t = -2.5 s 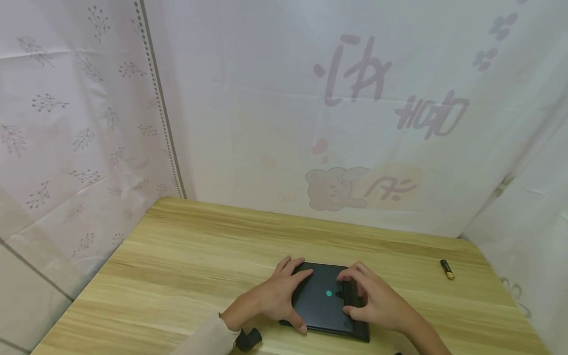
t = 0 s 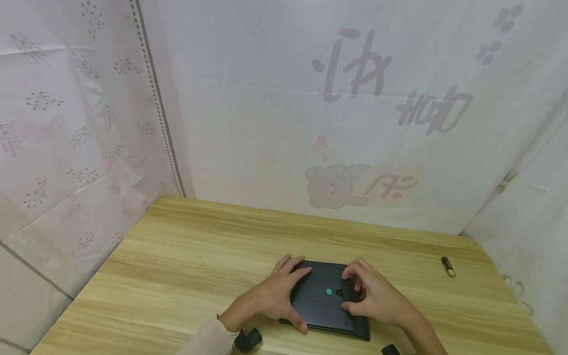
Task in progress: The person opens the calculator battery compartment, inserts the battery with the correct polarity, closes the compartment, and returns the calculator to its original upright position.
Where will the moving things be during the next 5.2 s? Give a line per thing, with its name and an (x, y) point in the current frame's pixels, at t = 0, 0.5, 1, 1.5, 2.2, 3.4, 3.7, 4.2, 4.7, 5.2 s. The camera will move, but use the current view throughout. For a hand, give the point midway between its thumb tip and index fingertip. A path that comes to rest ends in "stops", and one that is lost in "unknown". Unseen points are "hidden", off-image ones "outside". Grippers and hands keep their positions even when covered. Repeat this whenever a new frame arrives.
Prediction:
small black battery cover: (349, 292) (349, 292) (349, 292) (351, 292) (352, 291) (361, 281) (367, 279) (375, 277) (384, 276) (390, 277)
right hand: (351, 292) (348, 289) (349, 292) (352, 291) (354, 293) (366, 281) (371, 280) (379, 278) (389, 277) (393, 278)

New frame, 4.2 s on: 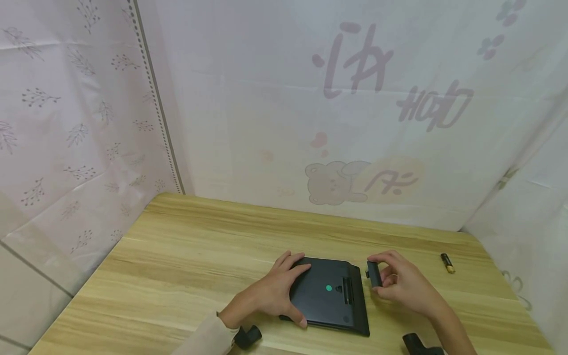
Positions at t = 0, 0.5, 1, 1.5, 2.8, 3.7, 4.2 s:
small black battery cover: (375, 274) (384, 273) (389, 274) (395, 275) (401, 280) stops
right hand: (379, 275) (388, 274) (393, 275) (399, 276) (407, 282) (407, 282) (425, 267)

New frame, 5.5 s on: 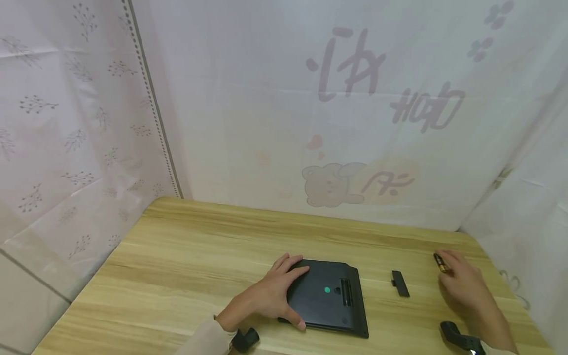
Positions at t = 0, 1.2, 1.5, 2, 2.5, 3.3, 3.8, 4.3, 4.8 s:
black and gold battery: (441, 263) (443, 268) (441, 269) (432, 264) (415, 262) (392, 263) (379, 267) (368, 276) (360, 284)
right hand: (449, 259) (444, 269) (443, 268) (436, 261) (419, 260) (395, 265) (384, 270) (374, 277) (368, 287)

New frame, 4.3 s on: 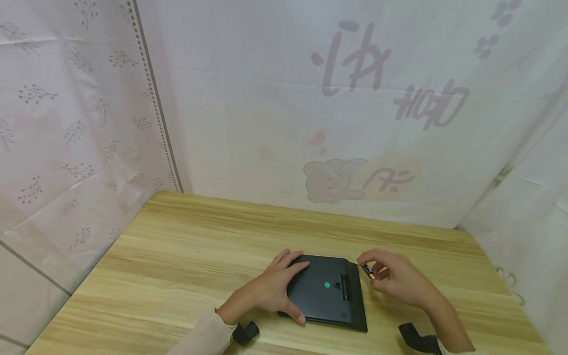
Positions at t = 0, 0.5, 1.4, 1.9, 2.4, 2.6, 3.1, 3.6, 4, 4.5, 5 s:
black and gold battery: (368, 272) (361, 279) (350, 286) (351, 287) (349, 282) (348, 279) (346, 275) (344, 277) (344, 278) stops
right hand: (374, 273) (368, 283) (356, 288) (356, 290) (356, 280) (355, 273) (356, 264) (354, 267) (353, 268) (352, 273) (350, 278)

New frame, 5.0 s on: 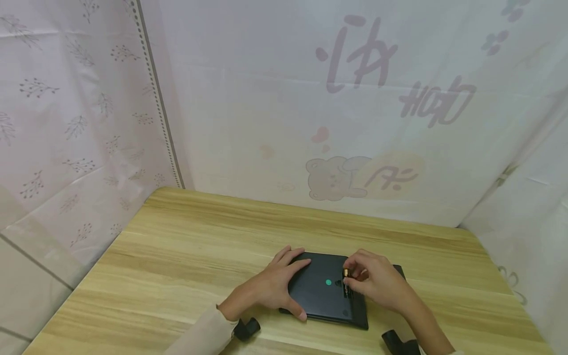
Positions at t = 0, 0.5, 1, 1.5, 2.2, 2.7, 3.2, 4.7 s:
right hand: (352, 276) (353, 287) (354, 296) (353, 299) (353, 300) (354, 300) (355, 302) (381, 278)

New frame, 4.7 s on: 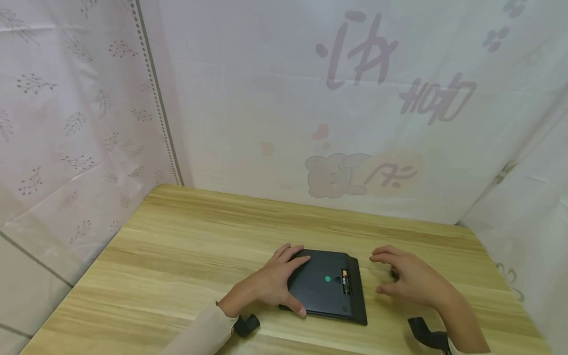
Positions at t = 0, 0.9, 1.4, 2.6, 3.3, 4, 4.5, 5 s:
small black battery cover: (395, 274) (399, 273) (399, 274) (398, 274) (395, 274) (382, 275) (370, 278) (359, 280)
right hand: (380, 275) (402, 274) (402, 276) (403, 276) (398, 275) (385, 279) (376, 283) (367, 283)

